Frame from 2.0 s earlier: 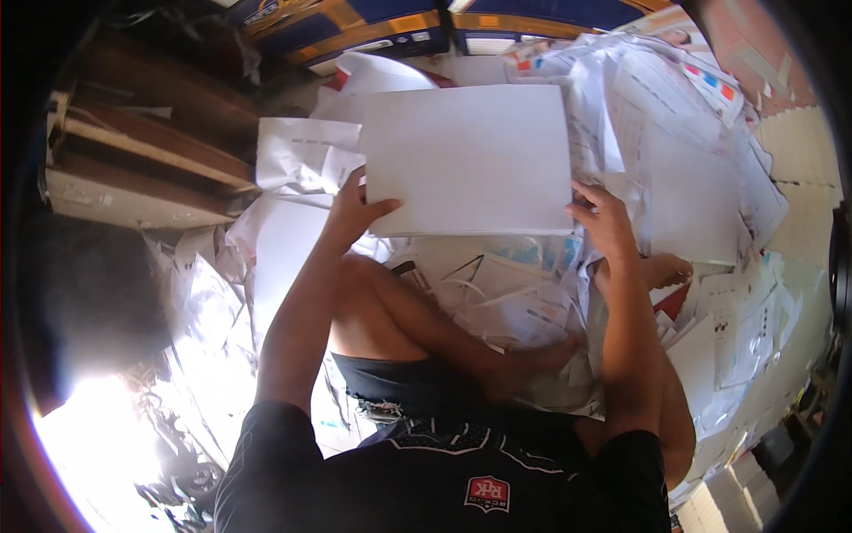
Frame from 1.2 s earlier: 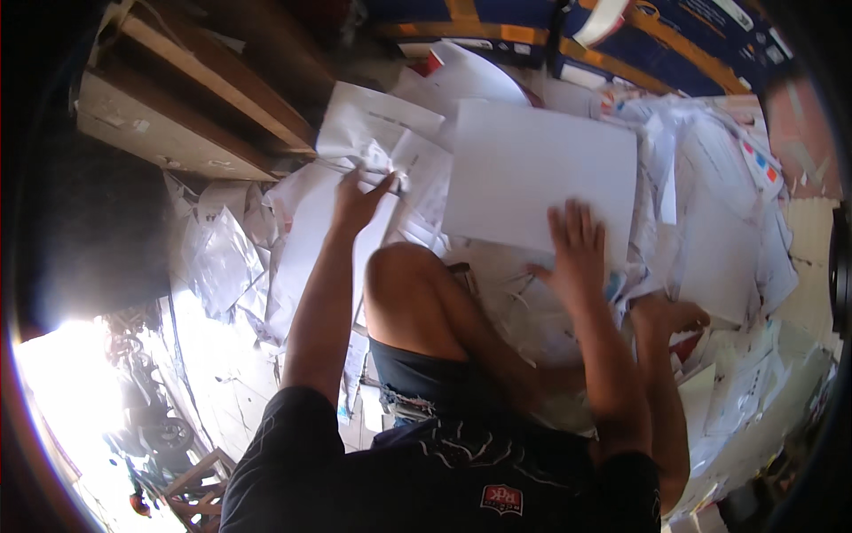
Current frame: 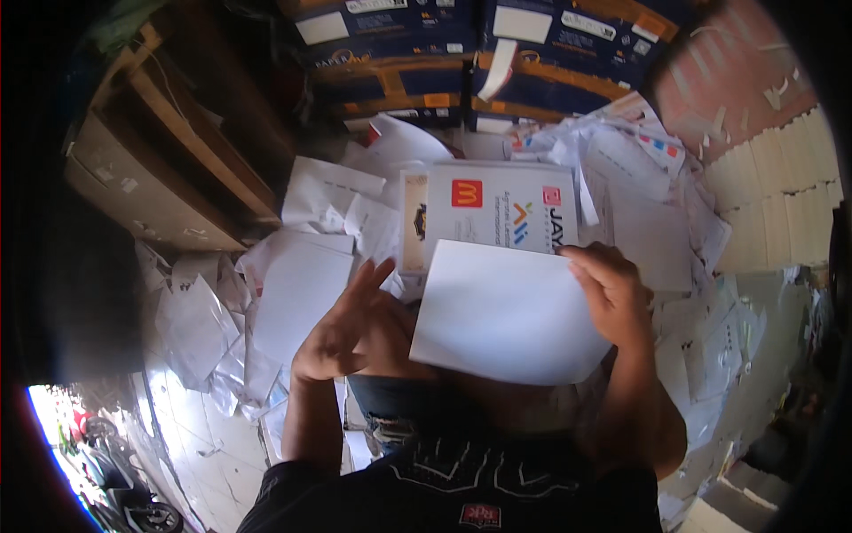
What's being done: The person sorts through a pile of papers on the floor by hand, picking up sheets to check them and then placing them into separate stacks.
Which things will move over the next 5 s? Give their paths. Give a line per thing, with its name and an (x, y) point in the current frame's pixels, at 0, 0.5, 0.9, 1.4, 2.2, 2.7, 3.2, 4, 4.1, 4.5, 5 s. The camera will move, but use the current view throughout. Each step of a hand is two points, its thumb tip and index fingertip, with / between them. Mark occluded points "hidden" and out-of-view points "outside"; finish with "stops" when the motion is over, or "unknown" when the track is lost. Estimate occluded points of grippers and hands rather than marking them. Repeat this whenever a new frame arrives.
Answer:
blank white sheet: (506, 313) (484, 350) (495, 346) (415, 265) (508, 201) (505, 206) (502, 207) (511, 213) (512, 212) (536, 230) (720, 363)
left hand: (388, 351)/(393, 268) (468, 331)/(475, 289) (473, 331)/(479, 287) (290, 240)/(280, 220) (425, 240)/(424, 216) (434, 260)/(429, 218) (435, 262)/(430, 219) (427, 260)/(423, 220) (425, 260)/(422, 220) (414, 236)/(410, 204) (480, 228)/(488, 202)
right hand: (574, 262)/(566, 247) (478, 293)/(492, 265) (495, 285)/(497, 267) (522, 370)/(510, 356) (586, 232)/(585, 216) (581, 230)/(579, 215) (580, 230)/(578, 215) (567, 245)/(578, 201) (566, 246)/(583, 198) (526, 288)/(520, 264) (688, 406)/(690, 402)

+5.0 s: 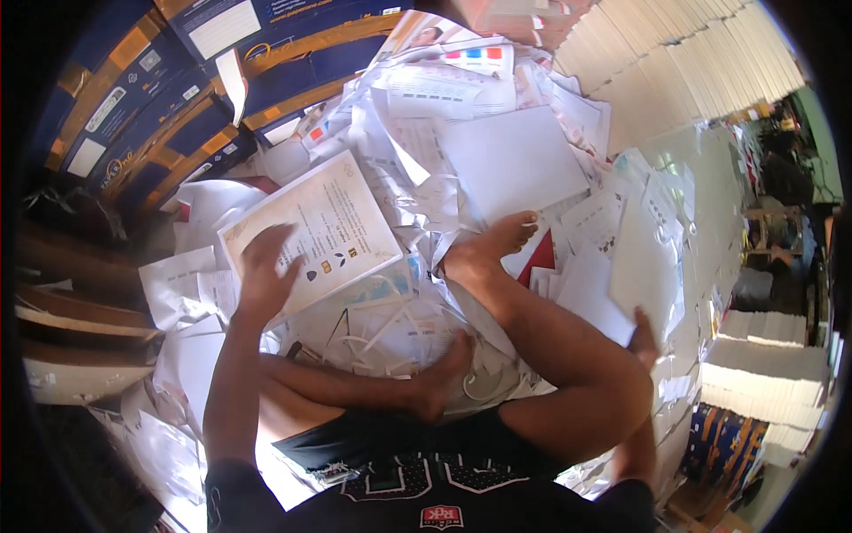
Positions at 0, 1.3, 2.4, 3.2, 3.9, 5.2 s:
blank white sheet: (646, 260) hidden (583, 288) stops
blank white sheet: (514, 163) (374, 162) (308, 428) (233, 290) (291, 224) (295, 241)
left hand: (295, 257)/(287, 226) (237, 325)/(194, 283) (284, 390)/(271, 358) (116, 374)/(111, 361) (237, 288)/(240, 274) (253, 306)/(248, 300)
right hand: (632, 306)/(633, 298) (517, 149)/(497, 122) (272, 354)/(256, 340) (423, 333)/(395, 294) (378, 208)/(380, 189) (387, 230)/(379, 202)

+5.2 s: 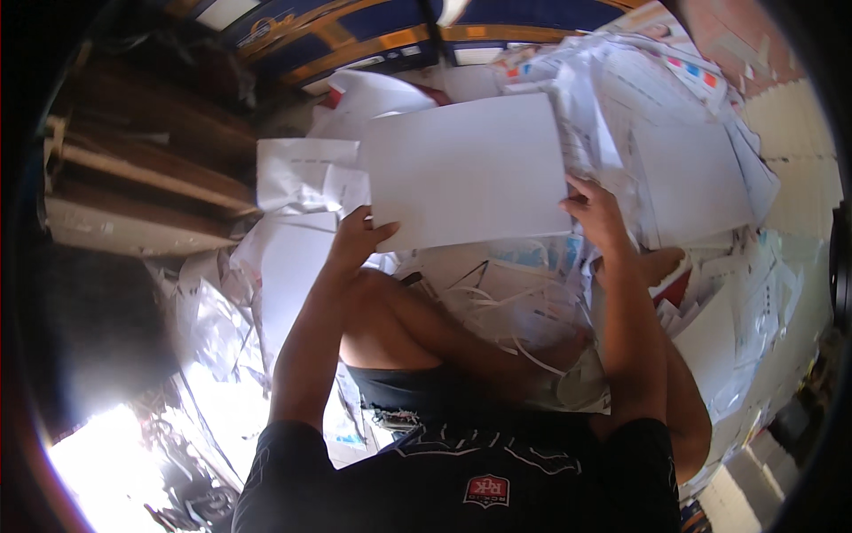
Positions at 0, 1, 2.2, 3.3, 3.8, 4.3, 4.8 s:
booklet with crest and sponsor logos: hidden hidden (472, 250) (482, 182) stops
blank white sheet: (290, 273) (290, 273) (290, 273) (296, 279) (363, 355) (406, 391) (402, 386)
left hand: (394, 218)/(388, 210) (405, 228)/(377, 195) (380, 277)/(386, 273) (261, 293)/(262, 283) (358, 273)/(363, 232) (399, 323)/(417, 295) (401, 327)/(413, 299)
right hand: (564, 202)/(566, 171) (564, 196)/(572, 160) (594, 265)/(591, 261) (479, 280)/(483, 280) (362, 263)/(367, 229) (411, 294)/(402, 261) (410, 297)/(408, 268)

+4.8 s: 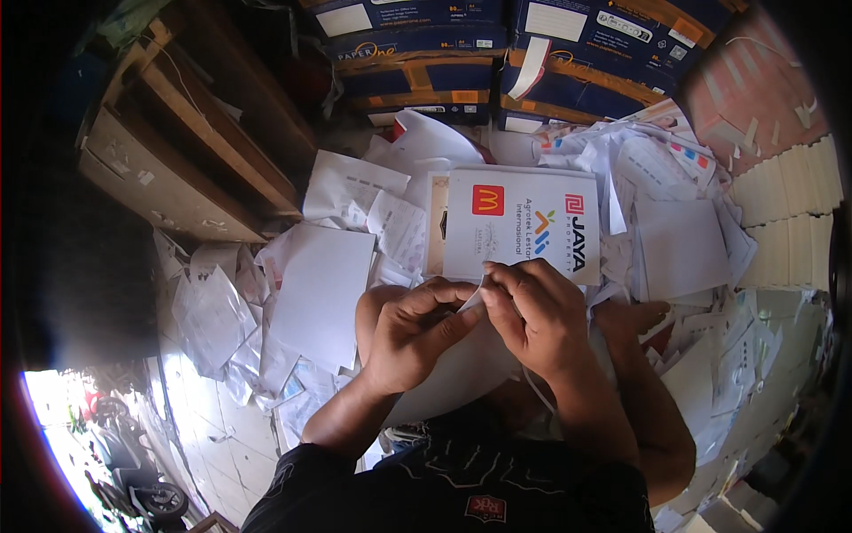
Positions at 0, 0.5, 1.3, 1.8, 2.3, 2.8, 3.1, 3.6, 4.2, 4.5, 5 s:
blank white sheet: (459, 366) (459, 373) (523, 221) (538, 214) (532, 221) (530, 223) (519, 226) (525, 226) (531, 224) (569, 308) (679, 396)
left hand: (472, 312)/(484, 292) (471, 312)/(482, 290) (414, 307)/(434, 307) (444, 245)/(440, 224) (451, 269)/(445, 237) (450, 270)/(446, 235) (441, 270)/(436, 234) (442, 268)/(435, 232) (436, 259)/(434, 225) (421, 235)/(416, 216) (409, 218)/(406, 199)
right hand: (488, 286)/(495, 262) (492, 284)/(494, 260) (663, 262)/(633, 249) (601, 262)/(602, 239) (592, 261)/(593, 240) (592, 261)/(593, 240) (585, 258)/(590, 243) (584, 258)/(593, 244) (511, 284)/(509, 248) (624, 336)/(609, 305) (666, 430)/(672, 420)

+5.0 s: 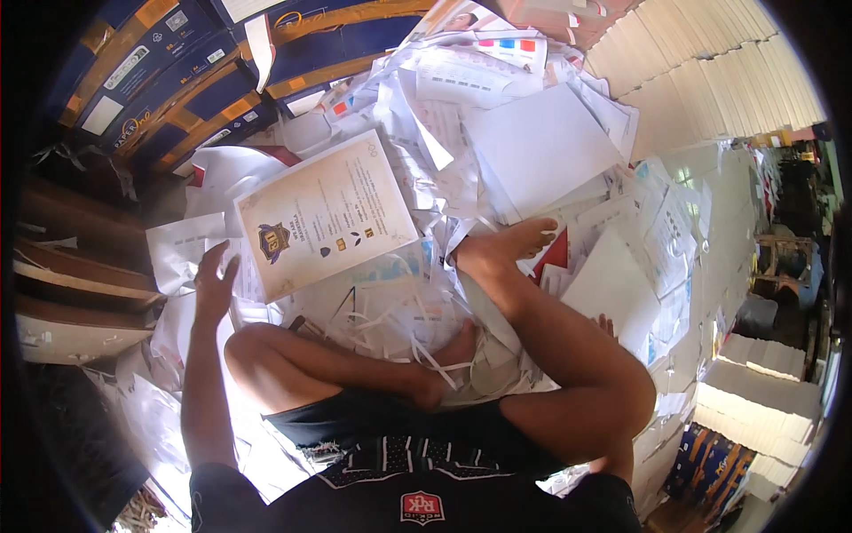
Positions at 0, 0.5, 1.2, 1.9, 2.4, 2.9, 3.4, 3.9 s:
blank white sheet: (543, 149) (554, 147) (278, 395) (265, 407) (258, 407) (258, 406) (258, 400) (280, 302)
left hand: (234, 256)/(225, 240) (204, 266)/(195, 245) (264, 345)/(253, 298) (274, 362)/(255, 308) (269, 363)/(252, 312) (267, 361)/(253, 313) (264, 359)/(250, 311) (208, 313)/(202, 301)
right hand: (611, 335)/(612, 321) (599, 155)/(601, 159) (252, 310)/(234, 282) (250, 307)/(250, 292) (247, 311)/(248, 299) (248, 309)/(246, 297) (243, 312)/(240, 296) (292, 316)/(285, 313)

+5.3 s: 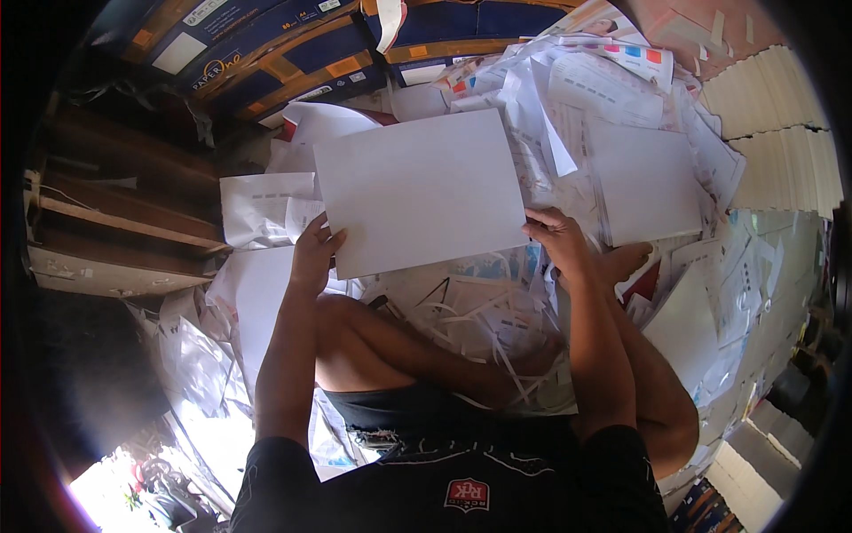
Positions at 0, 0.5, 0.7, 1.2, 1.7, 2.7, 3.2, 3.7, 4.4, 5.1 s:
booklet with crest and sponsor logos: hidden hidden hidden hidden hidden (421, 191) (346, 216) stops
blank white sheet: (262, 296) (262, 296) (262, 296) (262, 296) (262, 296) (270, 318) (240, 309) (129, 422) (264, 426) (118, 279)
left hand: (344, 229)/(339, 208) (347, 228)/(341, 206) (347, 229)/(341, 207) (350, 229)/(337, 205) (355, 232)/(339, 209) (296, 279)/(262, 265) (256, 281)/(252, 265) (157, 269)/(190, 253) (347, 326)/(348, 290) (193, 322)/(190, 330)
right hand: (524, 225)/(524, 207) (525, 227)/(524, 206) (525, 229)/(524, 208) (526, 229)/(525, 206) (528, 229)/(528, 206) (480, 238)/(478, 240) (455, 252)/(456, 251) (286, 260)/(281, 209) (348, 290)/(339, 269) (568, 206)/(479, 237)

